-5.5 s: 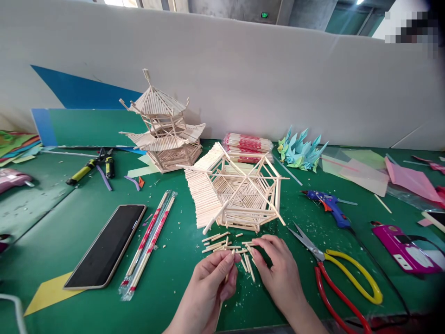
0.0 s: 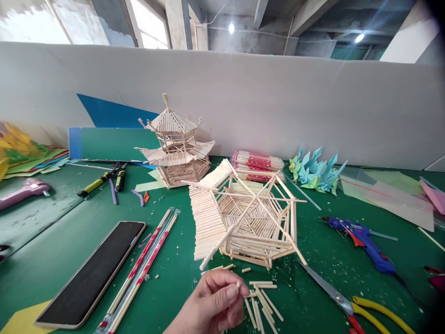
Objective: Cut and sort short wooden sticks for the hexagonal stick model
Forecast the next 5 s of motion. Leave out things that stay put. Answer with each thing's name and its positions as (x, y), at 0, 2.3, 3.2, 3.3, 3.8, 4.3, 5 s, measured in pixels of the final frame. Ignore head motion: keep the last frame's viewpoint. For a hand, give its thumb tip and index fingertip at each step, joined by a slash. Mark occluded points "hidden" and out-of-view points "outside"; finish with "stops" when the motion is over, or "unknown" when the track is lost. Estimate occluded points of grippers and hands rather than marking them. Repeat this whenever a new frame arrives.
long wooden stick: (238, 286) (216, 261) (260, 312) (263, 317) outside (219, 322) (242, 319)

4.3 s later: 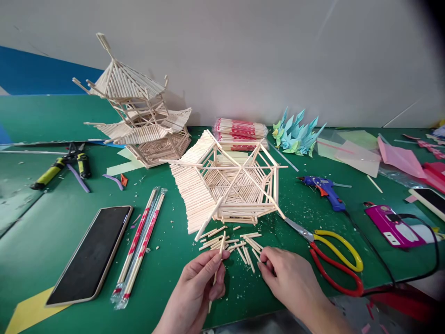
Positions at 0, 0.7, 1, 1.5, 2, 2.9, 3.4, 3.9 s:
long wooden stick: (216, 272) (234, 266) (242, 264) (242, 263) (242, 262) (246, 252) (245, 252) (232, 250)
short wooden stick: hidden (263, 249) (254, 246) (251, 241) (251, 241) (251, 242) (251, 244) hidden
left hand: (224, 254)/(230, 257) (244, 250)/(248, 258) (251, 248)/(256, 265) (253, 248)/(257, 266) (254, 247)/(257, 265) (253, 250)/(257, 265) (253, 252)/(256, 263) (236, 257)/(240, 262)
right hand: (267, 262)/(265, 269) (266, 255)/(264, 261) (253, 242)/(256, 254) (249, 242)/(254, 257) (249, 242)/(253, 255) (248, 232)/(257, 250) (248, 232)/(256, 250) (252, 244)/(260, 256)

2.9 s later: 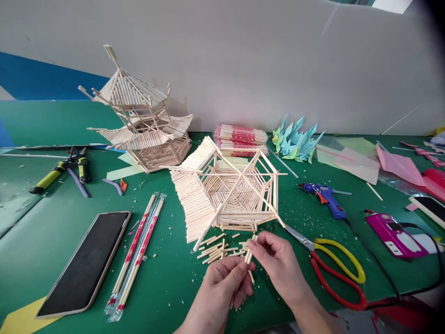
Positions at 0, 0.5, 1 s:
long wooden stick: (245, 262) (245, 262) (231, 260)
left hand: (253, 260)/(257, 276) (252, 262)/(256, 274) (235, 268)/(240, 273)
right hand: (248, 241)/(257, 260) (248, 241)/(256, 260) (251, 253)/(260, 266)

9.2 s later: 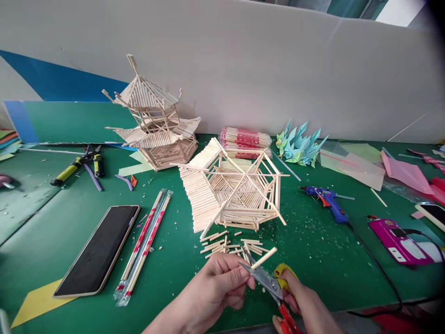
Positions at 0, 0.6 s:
left hand: (253, 271)/(257, 292) (255, 267)/(260, 283)

